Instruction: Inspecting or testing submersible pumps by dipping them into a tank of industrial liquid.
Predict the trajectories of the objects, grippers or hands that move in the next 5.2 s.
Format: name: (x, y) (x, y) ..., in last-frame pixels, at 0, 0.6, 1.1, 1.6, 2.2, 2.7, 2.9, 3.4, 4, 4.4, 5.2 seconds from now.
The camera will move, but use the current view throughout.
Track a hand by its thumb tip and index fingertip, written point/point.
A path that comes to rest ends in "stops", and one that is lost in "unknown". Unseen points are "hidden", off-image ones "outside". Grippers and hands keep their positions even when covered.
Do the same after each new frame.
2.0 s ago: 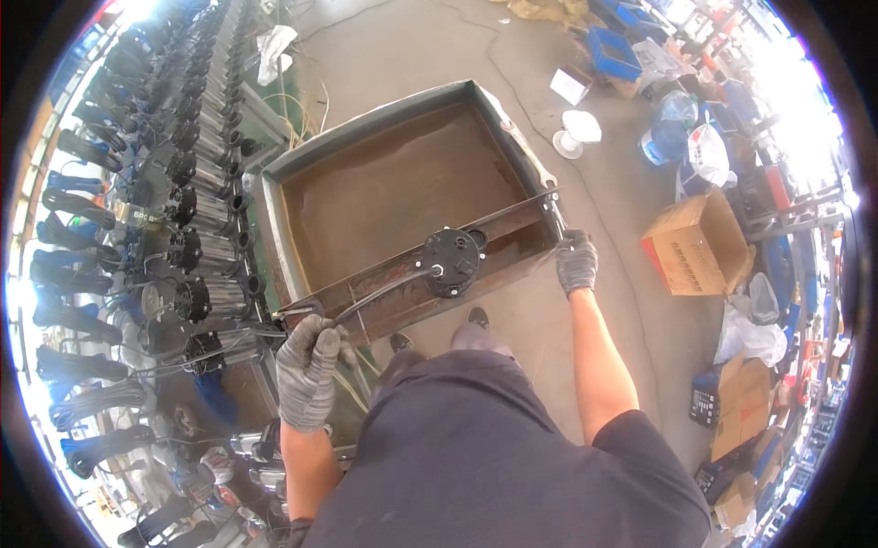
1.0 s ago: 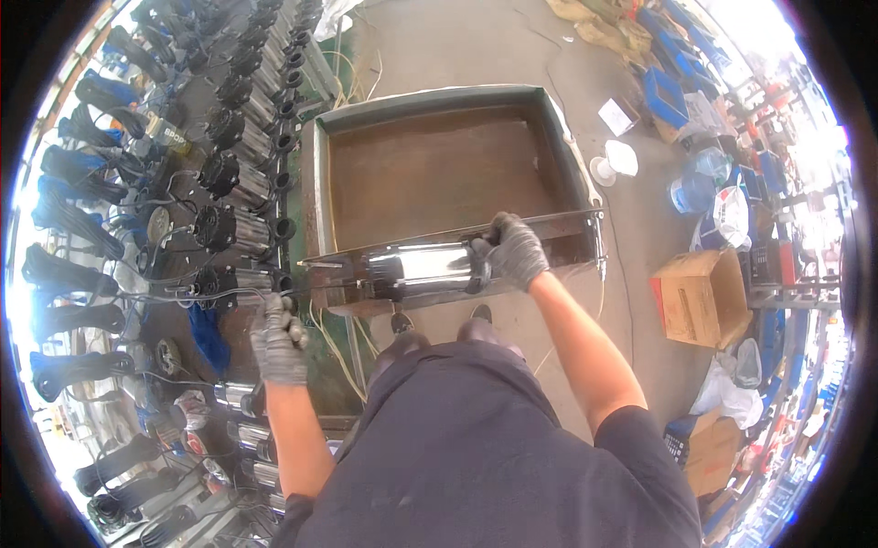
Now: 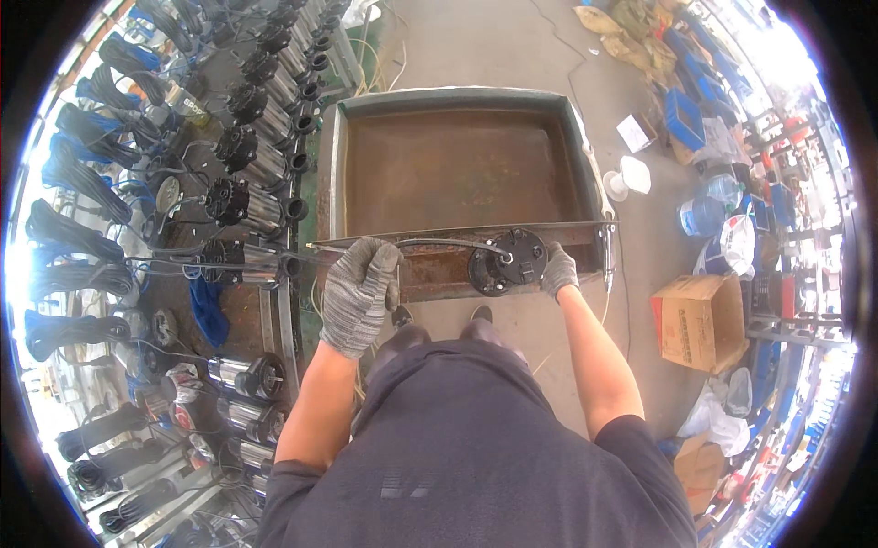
steel submersible pump with black ends: (510, 262) (508, 262) (461, 255) (264, 319) (247, 324) (239, 327) stops
steel submersible pump with black ends: (241, 263) (241, 263) (241, 263) (241, 263) (241, 263) (241, 257) (235, 259) (332, 283) (441, 266) (437, 264) (425, 263)
left hand: (393, 249)/(396, 263) (403, 257)/(400, 267) (327, 292)/(322, 289) (152, 338)/(148, 336) (198, 330)/(192, 325) (193, 245)/(220, 238) (195, 249)/(224, 257) (204, 287)/(240, 305) (366, 266)/(376, 280) (396, 285)/(371, 270) (399, 283)/(367, 266)
right hand: (536, 256)/(541, 253) (540, 261)/(548, 244) (533, 246)/(520, 230) (324, 290)/(316, 289) (271, 323)/(266, 315) (405, 277)/(403, 276) (426, 286)/(424, 285) (399, 278)/(399, 262) (479, 255)/(484, 244) (503, 262)/(512, 250) (597, 259)/(596, 258)

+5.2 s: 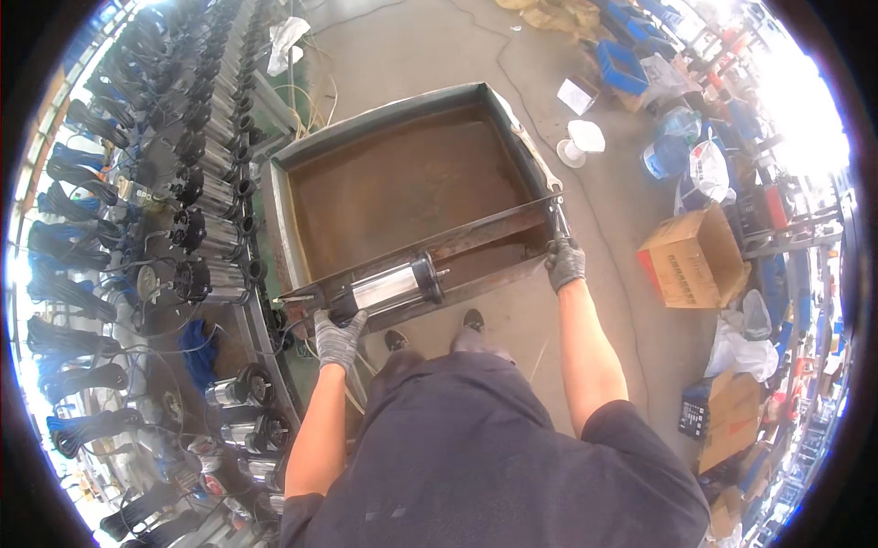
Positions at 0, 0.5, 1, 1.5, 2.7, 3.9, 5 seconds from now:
right hand: (557, 235)/(556, 234) (472, 269)/(466, 267) (461, 268)/(454, 268) (460, 261)/(462, 263) (462, 245)/(455, 269) (461, 246)/(479, 275) (462, 272)/(459, 264)

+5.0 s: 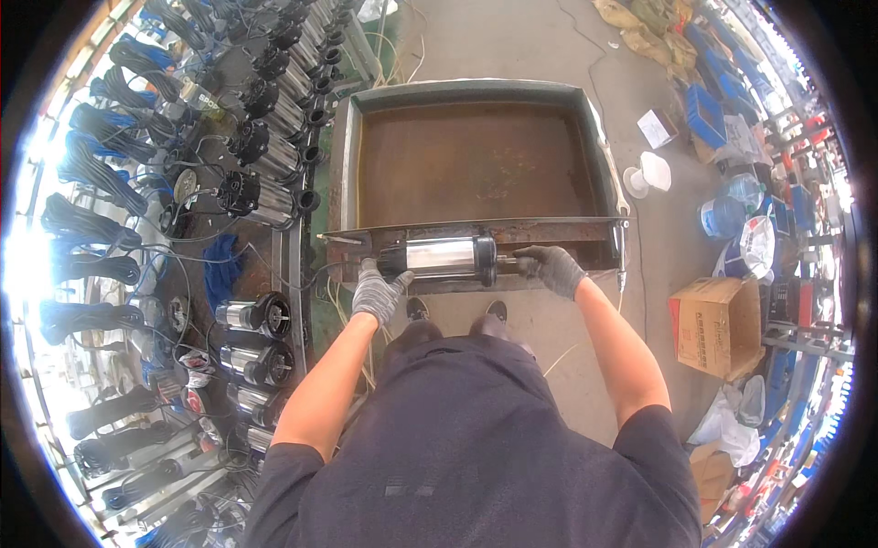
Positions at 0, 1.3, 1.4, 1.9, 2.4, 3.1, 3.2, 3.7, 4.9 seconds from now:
metal air nozzle on hose: (623, 248) (623, 248) (623, 248) (619, 250) (573, 298) (547, 293) (548, 293) (550, 294) (606, 243)
left hand: (409, 276)/(375, 260) (407, 274)/(380, 256) (406, 275)/(376, 256) (406, 276)/(379, 256) (406, 275)/(375, 259) (406, 274)/(375, 262) (406, 275)/(375, 263) (406, 274)/(373, 260) (335, 232)/(336, 236)
right hand: (516, 263)/(513, 254) (510, 258)/(515, 259) (526, 259)/(530, 250) (605, 233)/(622, 232) (555, 252)/(551, 253) (539, 249)/(538, 254) (538, 249)/(537, 254) (543, 254)/(540, 253) (484, 230)/(494, 217)

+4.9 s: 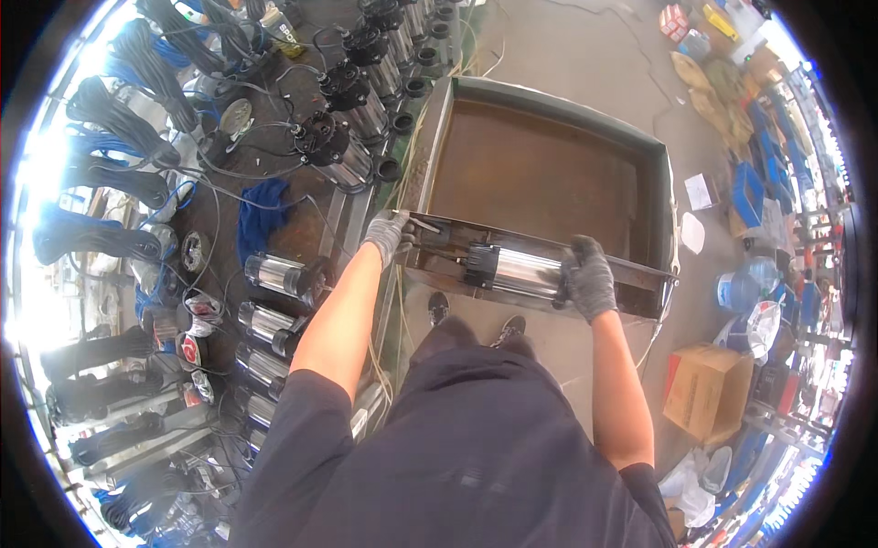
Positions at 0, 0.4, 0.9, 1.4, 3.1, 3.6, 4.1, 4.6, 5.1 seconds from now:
metal test fitting with air valve: (424, 225) (422, 229) (437, 252) stops
left hand: (405, 210)/(403, 214) (412, 232)/(412, 217) (422, 247)/(425, 251) (427, 244)/(433, 253) (434, 264)/(432, 246) (433, 256)/(442, 245) (431, 260)/(437, 249) stops

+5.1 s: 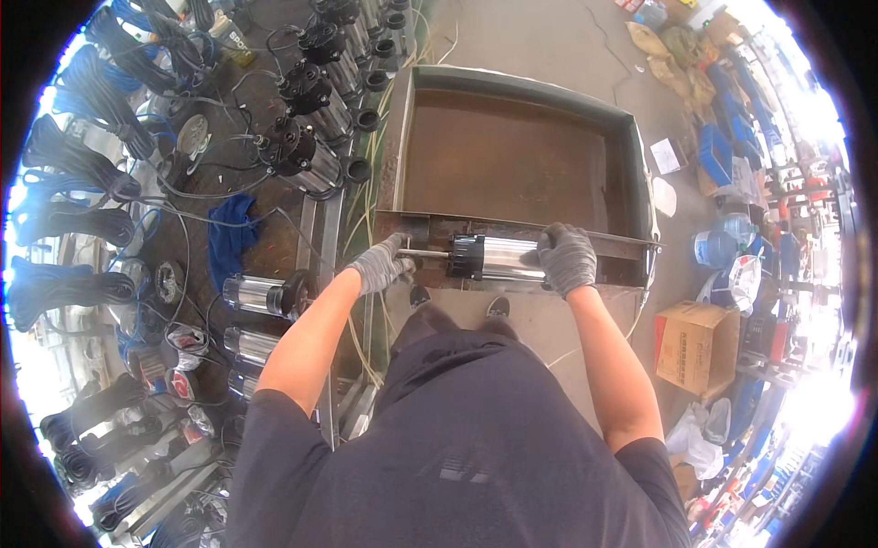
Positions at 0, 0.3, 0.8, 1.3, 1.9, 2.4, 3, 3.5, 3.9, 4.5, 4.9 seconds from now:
metal air nozzle on hose: (653, 266) (653, 266) (653, 266) (653, 266) (643, 270) (566, 262) (386, 297) (382, 283) (382, 274) (386, 279) (486, 260)
left hand: (413, 254)/(416, 248) (420, 253)/(404, 260) (414, 259)/(408, 248) (403, 266)/(394, 248) (383, 280)/(385, 284) (388, 269)/(408, 277) (361, 250)/(369, 256) (387, 240)/(389, 250) (393, 239)/(394, 252) (387, 236)/(389, 251) (455, 200)/(463, 203)
right hand: (545, 236)/(549, 237) (544, 235)/(548, 238) (543, 237)/(546, 238) (536, 237)/(541, 236) (638, 281)/(638, 288) (551, 296)/(552, 290) (490, 277)/(488, 259) (541, 247)/(541, 244) (543, 249)/(540, 246) (534, 247)/(536, 239) (497, 292)/(498, 267)

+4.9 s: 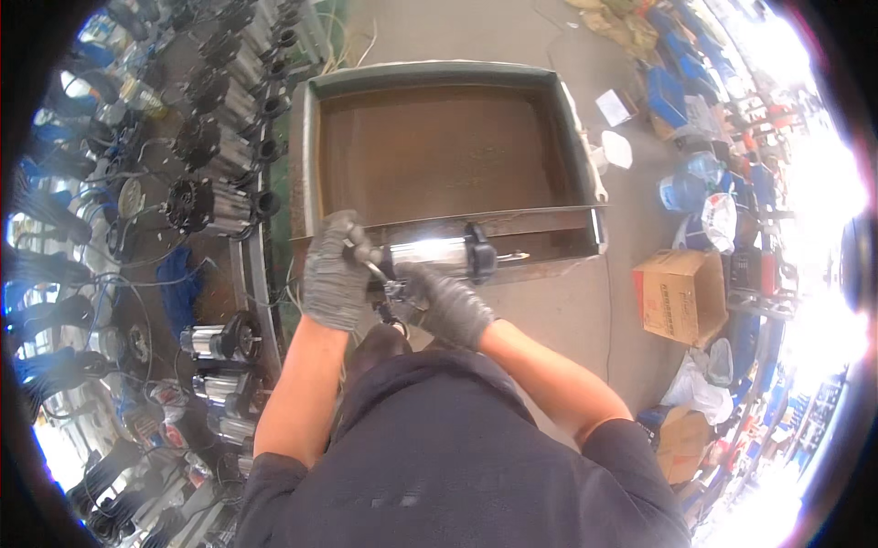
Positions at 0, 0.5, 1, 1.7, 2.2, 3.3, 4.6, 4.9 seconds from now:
steel submersible pump with black ends: (432, 255) (432, 255) (432, 255) (431, 256) (463, 164) (425, 169) (438, 173) (439, 173)
metal air nozzle on hose: (383, 277) (605, 240) (601, 233) (603, 226) stops
left hand: (339, 221)/(352, 220) (355, 277)/(360, 274) (293, 304)/(280, 297) (302, 295)/(283, 282) (348, 222)/(336, 221) (346, 206)/(337, 210) (336, 205)/(322, 208) (337, 206)/(325, 210)
right hand: (414, 301)/(410, 275) (597, 265)/(604, 261) (594, 251)/(602, 249) (489, 247)/(486, 243) (521, 157)/(523, 149) (527, 171)/(529, 167) (545, 175)/(549, 186) (545, 175)/(549, 186)

